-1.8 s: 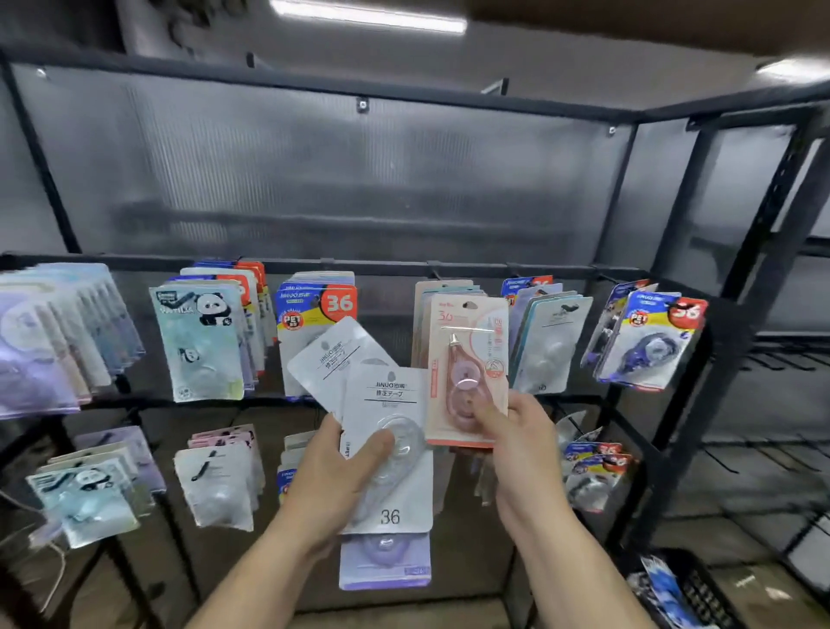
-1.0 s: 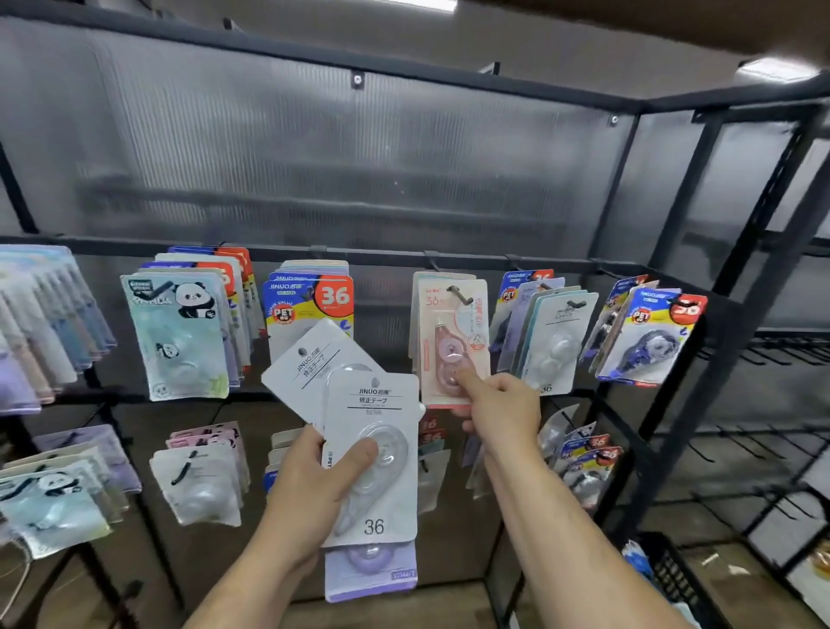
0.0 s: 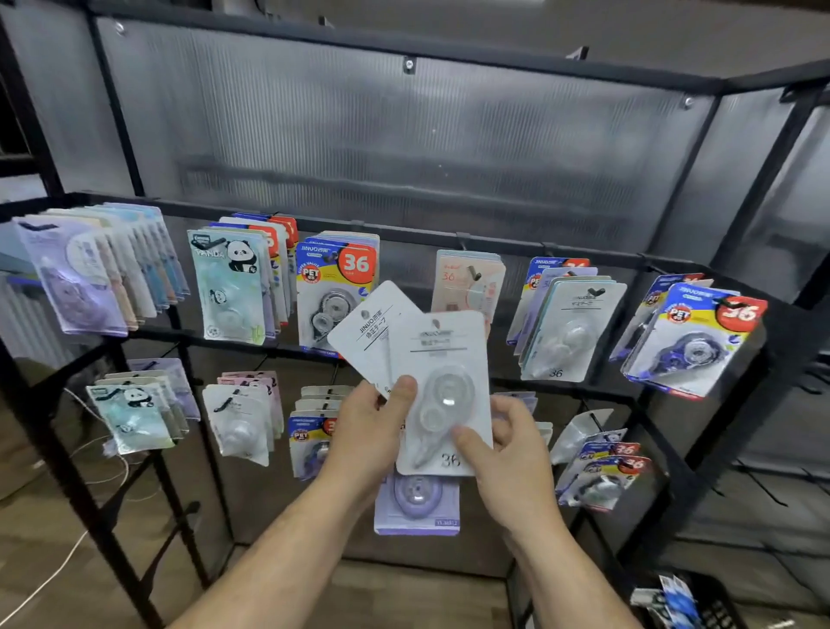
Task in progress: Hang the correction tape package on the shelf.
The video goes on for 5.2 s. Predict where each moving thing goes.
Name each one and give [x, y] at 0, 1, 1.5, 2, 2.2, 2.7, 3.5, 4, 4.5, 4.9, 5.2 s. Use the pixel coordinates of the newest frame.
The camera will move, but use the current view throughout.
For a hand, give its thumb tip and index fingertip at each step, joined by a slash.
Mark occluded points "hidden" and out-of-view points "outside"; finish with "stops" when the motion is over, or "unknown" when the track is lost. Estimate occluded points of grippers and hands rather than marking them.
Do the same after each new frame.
white correction tape package: [444, 393] [469, 336] [465, 316] [464, 298] [464, 298] hidden hidden hidden hidden hidden hidden
white correction tape package: [373, 340] [369, 364] [368, 365] [413, 374] [436, 376] [472, 340] [472, 320] [472, 320] hidden hidden hidden
purple correction tape package: [418, 499] [374, 465] [362, 457] [380, 459] [396, 454] [380, 419] [413, 419] [472, 365] [465, 332] [464, 312] [462, 318]
left hand: [405, 375]/[416, 371] [358, 376]/[366, 365] [357, 379]/[361, 364] [395, 387]/[394, 378] [408, 379]/[403, 379] [364, 387]/[363, 330] [396, 387]/[393, 347] [437, 357]/[414, 320] [418, 367]/[409, 327] [422, 369]/[419, 328] [436, 389]/[434, 344]
right hand: [457, 433]/[468, 412] [480, 327]/[487, 331] [487, 310]/[495, 344] [432, 376]/[437, 377] [445, 379]/[455, 376] [484, 346]/[488, 349] [424, 421]/[426, 412] [491, 362]/[487, 369] [482, 334]/[484, 348] [475, 339]/[482, 360] [458, 372]/[454, 371]

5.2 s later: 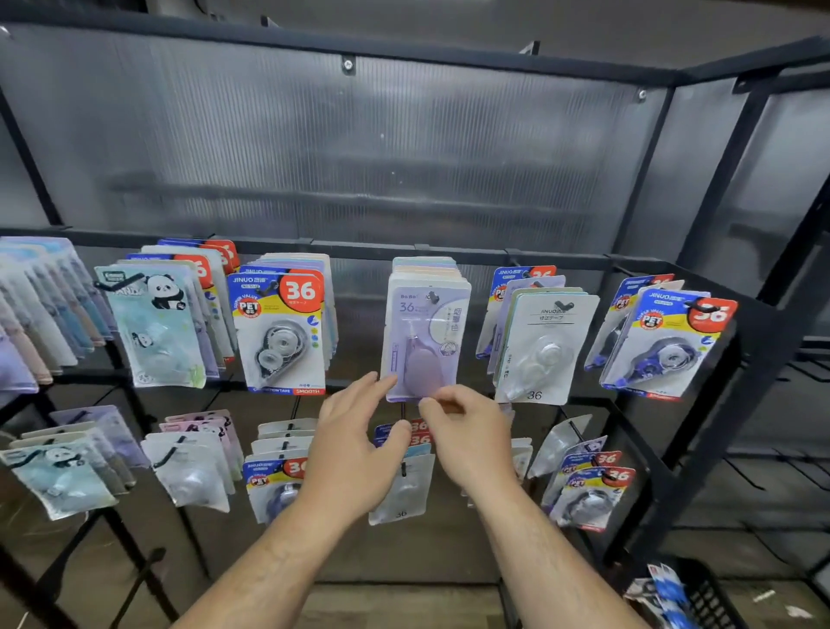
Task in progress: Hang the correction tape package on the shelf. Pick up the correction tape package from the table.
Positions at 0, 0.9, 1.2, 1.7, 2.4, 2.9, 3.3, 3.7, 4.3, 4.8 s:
left hand: [401, 423]/[396, 372] outside outside unknown
right hand: [425, 402]/[420, 401] outside outside unknown

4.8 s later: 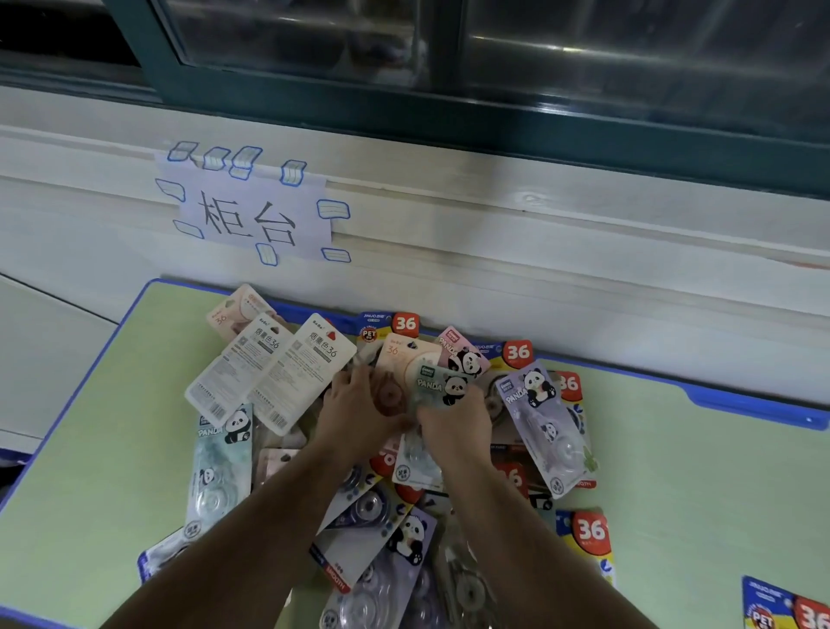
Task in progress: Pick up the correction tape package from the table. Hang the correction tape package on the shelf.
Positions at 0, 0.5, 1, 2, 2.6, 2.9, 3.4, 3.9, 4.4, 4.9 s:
teal panda correction tape package: [433, 421] [435, 430] [455, 422] outside hidden hidden hidden hidden hidden hidden
peach correction tape package: [398, 376] [395, 379] [405, 371] outside hidden hidden hidden hidden hidden hidden
pink panda correction tape package: [463, 355] [458, 346] [468, 338] hidden hidden hidden hidden hidden hidden hidden
left hand: [420, 420]/[370, 367] [417, 419]/[375, 373] [426, 425]/[419, 399] outside unknown
right hand: [423, 407]/[459, 388] [431, 407]/[445, 408] [449, 390]/[457, 400] unknown

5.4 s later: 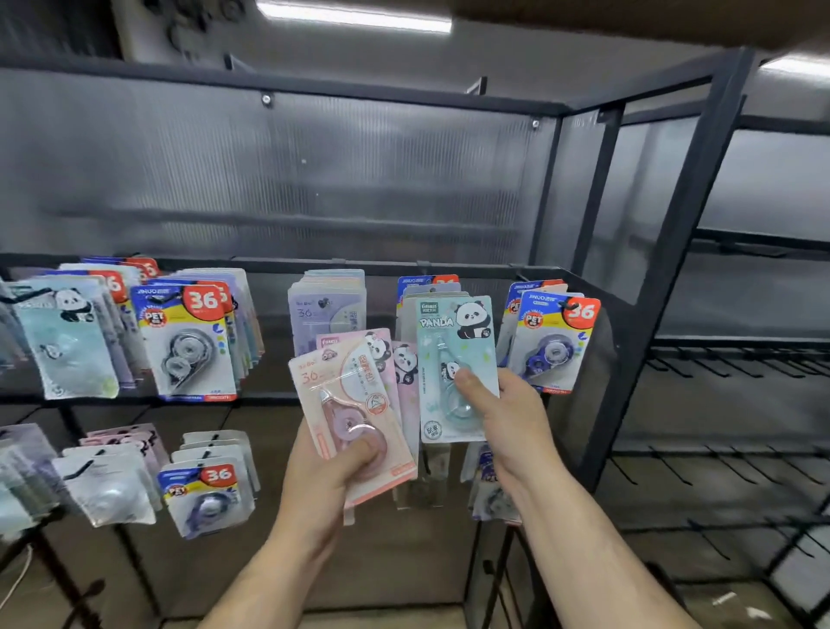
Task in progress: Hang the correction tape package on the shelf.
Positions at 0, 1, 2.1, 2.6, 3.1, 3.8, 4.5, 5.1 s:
teal panda correction tape package: [456, 368] [431, 337] hidden hidden hidden hidden hidden hidden
peach correction tape package: [353, 419] [316, 424] [351, 423] [356, 421] [375, 430] [444, 365] [434, 352] [437, 321]
pink panda correction tape package: [406, 389] [377, 393] [442, 366] [437, 347] [439, 345] hidden hidden hidden
pink panda correction tape package: [373, 353] [348, 364] [382, 364] [386, 368] [405, 379] [354, 411] [355, 409] [407, 404]
left hand: [384, 444]/[361, 395] [346, 456]/[338, 407] [379, 456]/[367, 413] [386, 451]/[368, 412] [410, 461]/[383, 423] [339, 433]/[350, 423] [340, 429]/[349, 423] [397, 422]/[391, 424]
right hand: [457, 371]/[456, 366] [425, 383]/[424, 383] [457, 379]/[452, 392] [455, 358]/[462, 386] [410, 440]/[415, 443] [465, 384]/[464, 386] [438, 378]/[451, 406] [409, 439]/[410, 422]

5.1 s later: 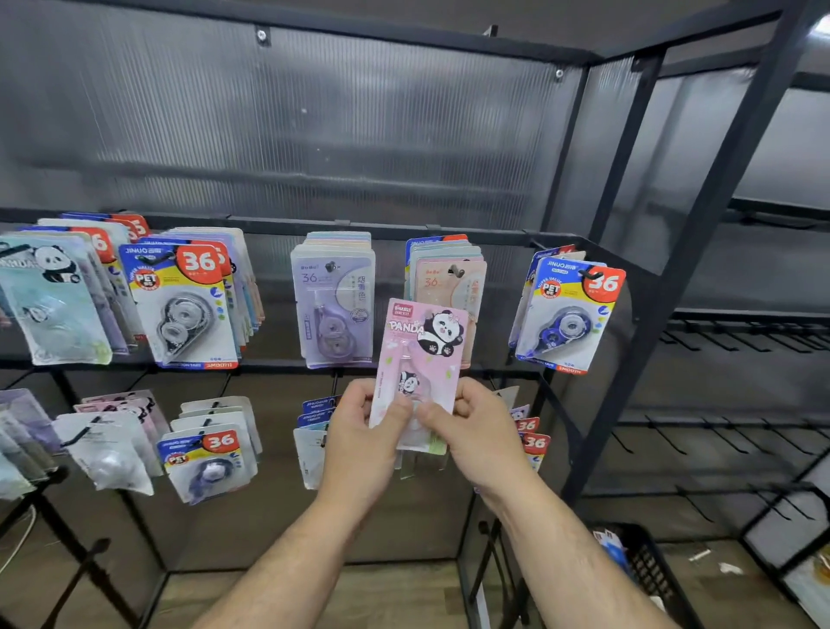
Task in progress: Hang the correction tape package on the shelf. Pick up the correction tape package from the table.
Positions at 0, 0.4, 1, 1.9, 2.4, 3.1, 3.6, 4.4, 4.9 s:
pink panda correction tape package: [418, 375] [447, 326] [450, 317] [401, 350] stops
left hand: [406, 393]/[399, 395] [406, 382]/[388, 347] [405, 396]/[394, 353] [141, 628]/[113, 568] outside unknown
right hand: [418, 410]/[419, 393] [451, 356]/[452, 347] [446, 341]/[473, 381] [196, 589]/[197, 521] outside unknown

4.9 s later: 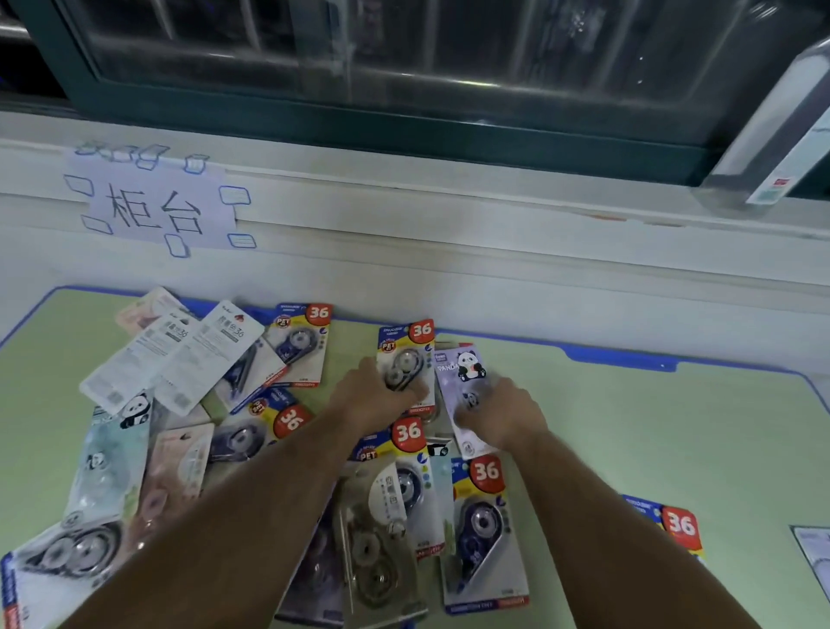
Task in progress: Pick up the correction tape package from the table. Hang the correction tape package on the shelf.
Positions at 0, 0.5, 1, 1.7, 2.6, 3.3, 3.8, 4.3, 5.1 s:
purple panda correction tape package: [467, 396] [457, 371] [446, 357] [472, 289] [700, 442] hidden hidden hidden hidden
stack of blue-and-red 36 correction tape packages: [406, 367] [413, 368] [409, 368] [424, 327] [546, 438] hidden hidden hidden hidden
left hand: [428, 388]/[382, 379] [433, 398]/[396, 381] [429, 390]/[405, 386] [438, 331]/[417, 324] [598, 507]/[570, 418] unknown
right hand: [454, 416]/[467, 397] [448, 379]/[468, 393] [428, 352]/[465, 366] [454, 307]/[459, 299] [647, 480]/[669, 468] unknown

